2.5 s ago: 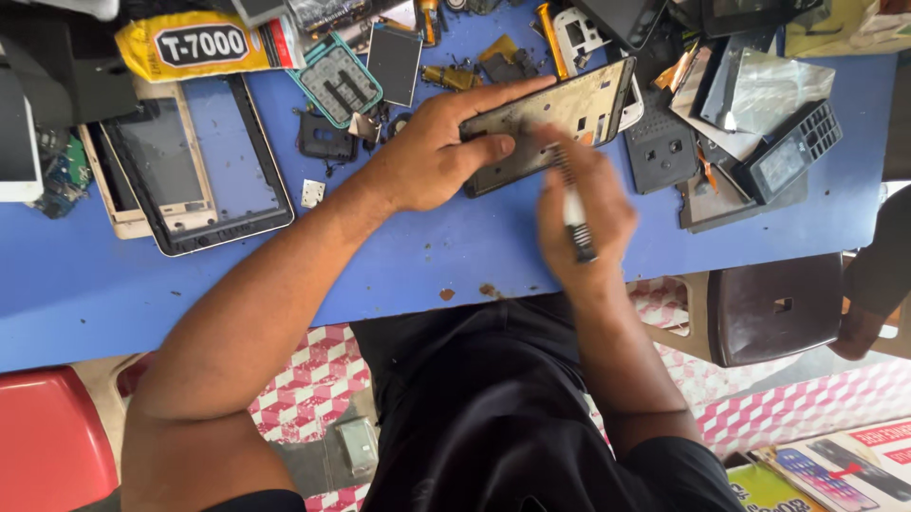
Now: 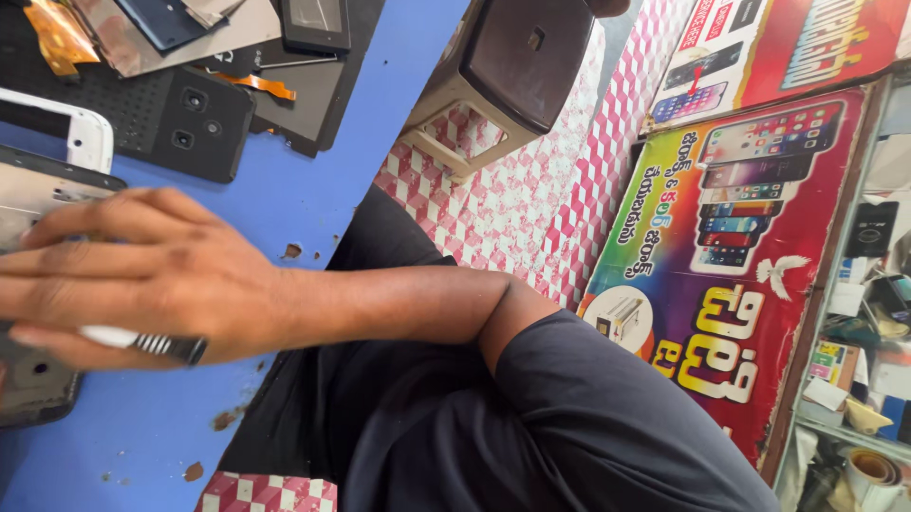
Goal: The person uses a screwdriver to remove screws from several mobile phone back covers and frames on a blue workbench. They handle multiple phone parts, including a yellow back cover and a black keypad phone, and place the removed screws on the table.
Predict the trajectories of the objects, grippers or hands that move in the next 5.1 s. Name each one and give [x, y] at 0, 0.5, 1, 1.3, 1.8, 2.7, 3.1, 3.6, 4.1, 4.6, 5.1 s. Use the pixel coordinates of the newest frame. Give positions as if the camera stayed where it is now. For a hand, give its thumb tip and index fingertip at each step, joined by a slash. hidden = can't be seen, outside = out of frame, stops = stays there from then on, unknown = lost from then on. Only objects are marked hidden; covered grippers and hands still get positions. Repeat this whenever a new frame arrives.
phone frame with metal plate: hidden [84, 294] [58, 229] [69, 236] [54, 229] [19, 256] hidden hidden hidden [204, 297] [96, 270]
black and white screwdriver: [114, 337] [195, 311] [161, 350] [159, 349] [163, 353] [221, 294] [211, 251] [219, 274] [189, 215] [212, 130] [159, 244]
right hand: [42, 344]/outside [146, 278]/[62, 268] [94, 349]/[4, 338] [92, 371]/[19, 358] [92, 373]/[32, 365] [151, 295]/[115, 293] [166, 253]/[110, 261] [152, 246]/[96, 255] [137, 207]/[91, 213] [134, 111]/[86, 65] [75, 255]/outside

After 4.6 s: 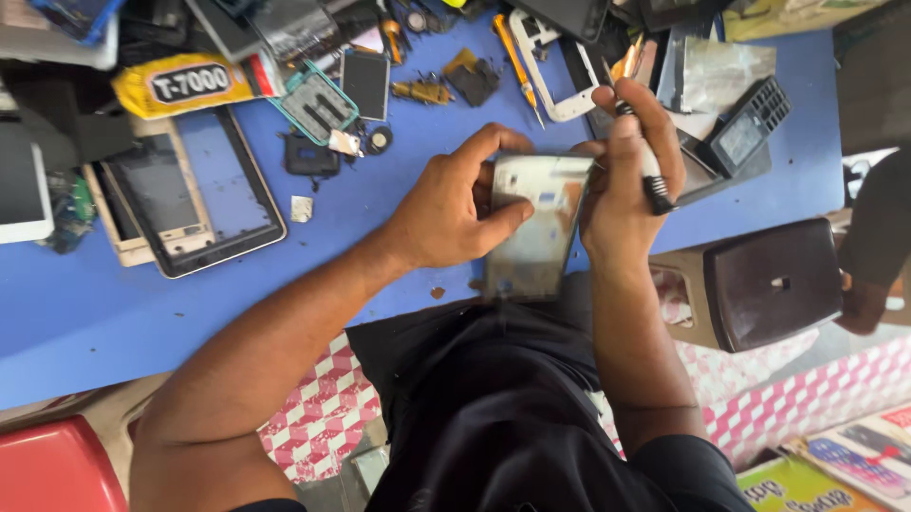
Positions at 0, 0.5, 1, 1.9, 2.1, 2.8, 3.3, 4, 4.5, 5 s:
phone frame with metal plate: [534, 225] [516, 166] [481, 137] [448, 132] [449, 129] [457, 134] [456, 131] [421, 124] [527, 131] [540, 125]
black and white screwdriver: [643, 159] [583, 183] [520, 214] [500, 207] [508, 197] [486, 191] [480, 205] [492, 192] [574, 210] [541, 214]
left hand: [526, 204]/[523, 153] [494, 144]/[503, 83] [471, 157]/[481, 108] [426, 149]/[427, 119] [428, 151]/[427, 103] [435, 150]/[431, 96] [439, 149]/[440, 145] [408, 160]/[408, 145] [492, 165]/[482, 100] [493, 172]/[502, 93]
right hand: [633, 124]/[625, 91] [542, 153]/[557, 113] [495, 180]/[500, 145] [480, 183]/[489, 146] [488, 179]/[497, 142] [467, 177]/[463, 151] [458, 188]/[458, 163] [475, 183]/[475, 157] [527, 174]/[541, 157] [510, 171]/[509, 165]

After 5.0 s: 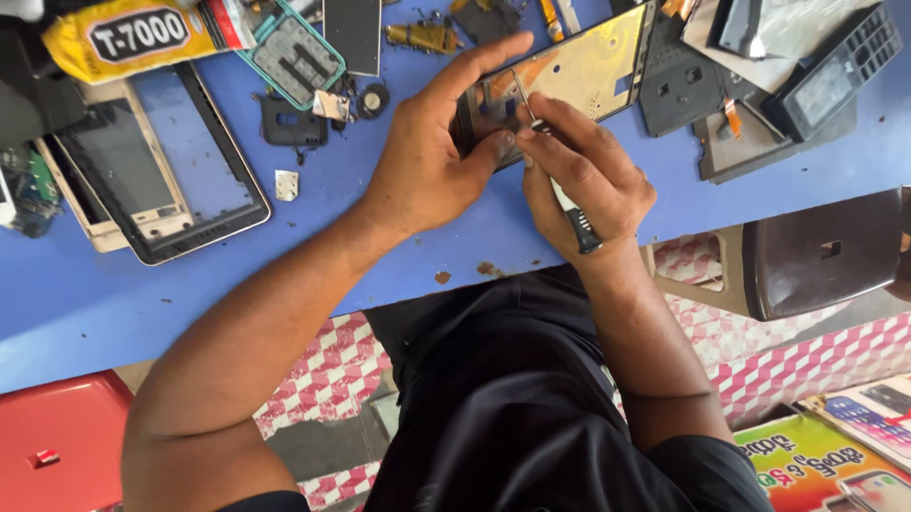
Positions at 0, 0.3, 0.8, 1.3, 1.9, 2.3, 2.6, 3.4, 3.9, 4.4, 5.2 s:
phone frame with metal plate: [567, 82] [557, 76] [551, 75] [534, 69] [507, 55] [510, 68] [516, 65] [549, 73] [548, 73] [530, 150] [511, 152]
black and white screwdriver: [562, 192] [568, 184] [564, 180] [514, 181] [506, 163] [459, 192] [506, 156] [642, 113] [649, 159] [655, 217] [626, 246]
left hand: [508, 139]/[520, 43] [510, 135]/[524, 47] [513, 133]/[523, 44] [484, 131]/[490, 49] [464, 99]/[461, 49] [484, 98]/[481, 38] [489, 113]/[487, 39] [497, 127]/[519, 40] [491, 122]/[506, 50] [528, 193]/[529, 105] [529, 193]/[535, 121]
right hand: [529, 137]/[527, 133] [540, 135]/[536, 122] [544, 132]/[539, 114] [505, 159]/[510, 122] [495, 134]/[494, 109] [456, 164]/[451, 132] [493, 154]/[501, 108] [608, 84]/[606, 53] [630, 117]/[617, 102] [634, 186]/[629, 167] [588, 200]/[597, 187]

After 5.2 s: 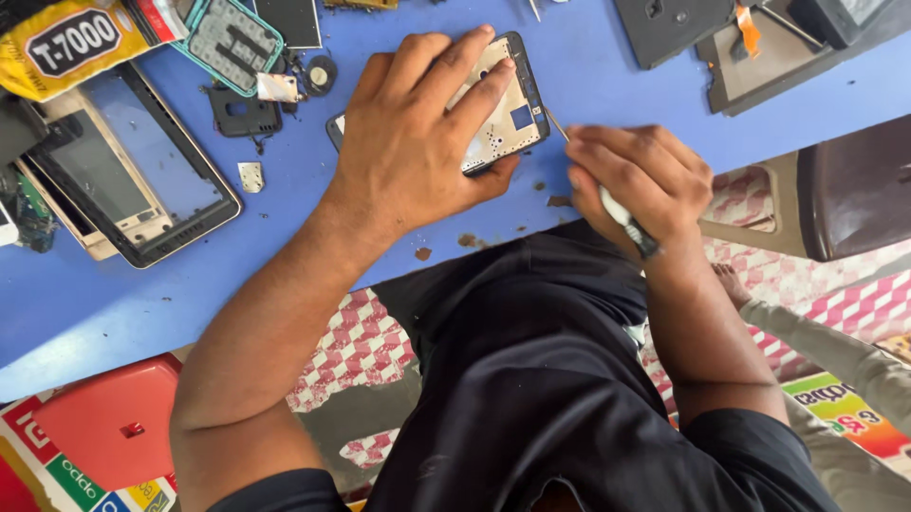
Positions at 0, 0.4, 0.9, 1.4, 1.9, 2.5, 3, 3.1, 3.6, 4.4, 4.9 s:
phone frame with metal plate: [477, 114] [491, 103] [511, 118] [519, 102] [524, 91] [521, 91] [516, 115] [510, 120] [538, 114] [535, 98] [552, 97]
black and white screwdriver: [612, 206] [602, 195] [580, 188] [549, 175] [534, 180] [535, 168] [557, 162] [554, 164] [539, 179] [568, 170] [512, 178]
left hand: [505, 157]/[497, 75] [516, 165]/[496, 52] [477, 65]/[451, 30] [456, 100]/[487, 6] [458, 100]/[493, 7] [462, 97]/[497, 4] [473, 118]/[502, 17] [481, 103]/[505, 24] [473, 90]/[469, 48] [465, 81]/[477, 35] [472, 87]/[487, 30]
right hand: [568, 158]/[572, 143] [559, 154]/[568, 130] [576, 201]/[563, 126] [528, 162]/[528, 119] [509, 161]/[503, 119] [516, 154]/[510, 108] [537, 135]/[536, 87] [528, 144]/[525, 97] [511, 158]/[521, 110] [552, 143]/[558, 99] [508, 158]/[511, 110]

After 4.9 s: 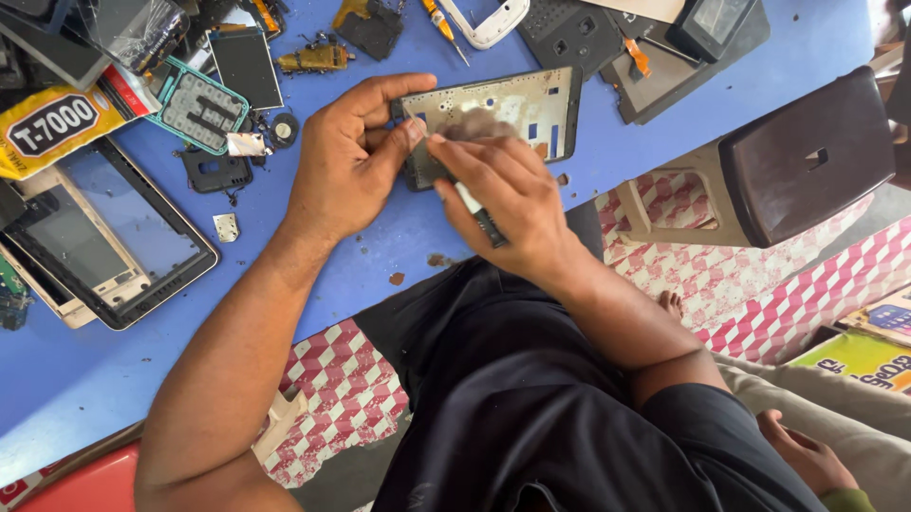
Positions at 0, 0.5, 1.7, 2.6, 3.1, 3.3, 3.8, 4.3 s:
phone frame with metal plate: [491, 125] [477, 96] [473, 72] [479, 71] [478, 70] [478, 76] [462, 71] [436, 69]
black and white screwdriver: [467, 196] [498, 163] [475, 168] [469, 178] [468, 175] [479, 165] [505, 135] [546, 84]
left hand: [420, 124]/[427, 76] [417, 111]/[418, 60] [414, 109]/[409, 59] [416, 106]/[412, 57] [416, 105]/[410, 56] [414, 106]/[411, 56] [407, 108]/[400, 57] [381, 90]/[375, 39]
right hand: [461, 181]/[456, 137] [486, 141]/[484, 99] [463, 151]/[455, 108] [448, 159]/[432, 112] [445, 156]/[429, 110] [458, 139]/[449, 97] [483, 114]/[482, 60] [506, 66]/[523, 7]

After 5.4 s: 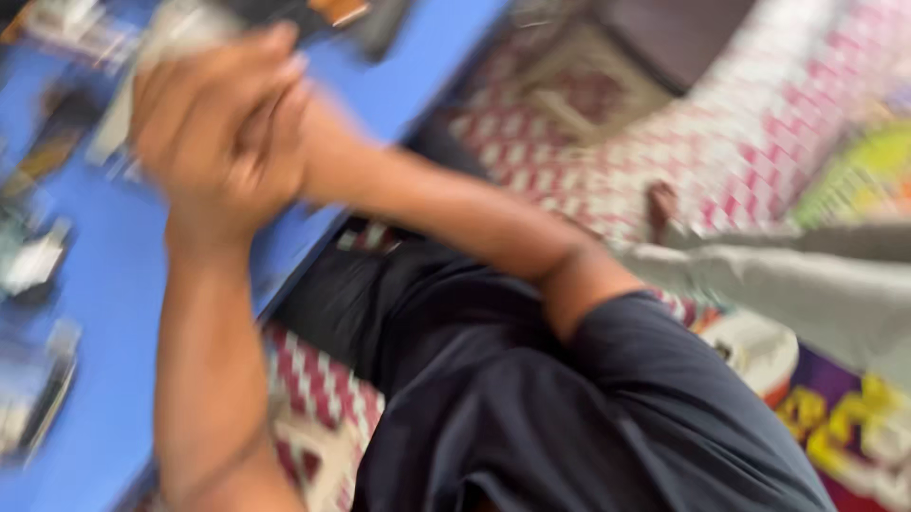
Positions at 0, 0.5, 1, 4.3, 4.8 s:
phone frame with metal plate: [164, 50] [183, 79] [199, 103] [244, 93] [238, 77]
black and white screwdriver: hidden [325, 48] [313, 54] [314, 91] [307, 135]
right hand: [229, 143]/[195, 113] [294, 47]/[289, 32] [283, 75]/[266, 27] [296, 91]/[243, 59] [287, 121]/[236, 92]

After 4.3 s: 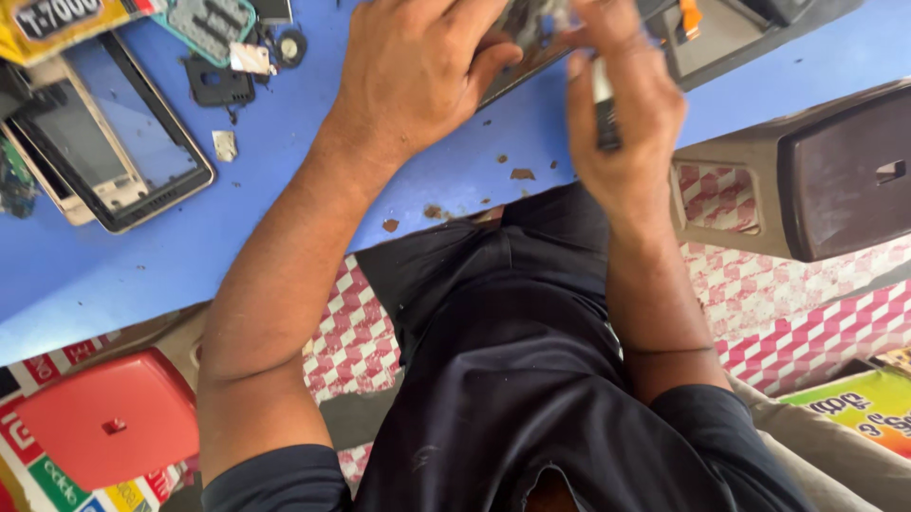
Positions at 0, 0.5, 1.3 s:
phone frame with metal plate: [527, 36] [534, 17] [528, 26]
black and white screwdriver: [601, 81] [558, 114] [621, 61]
right hand: [576, 67]/[573, 13] [545, 87]/[538, 36] [583, 48]/outside

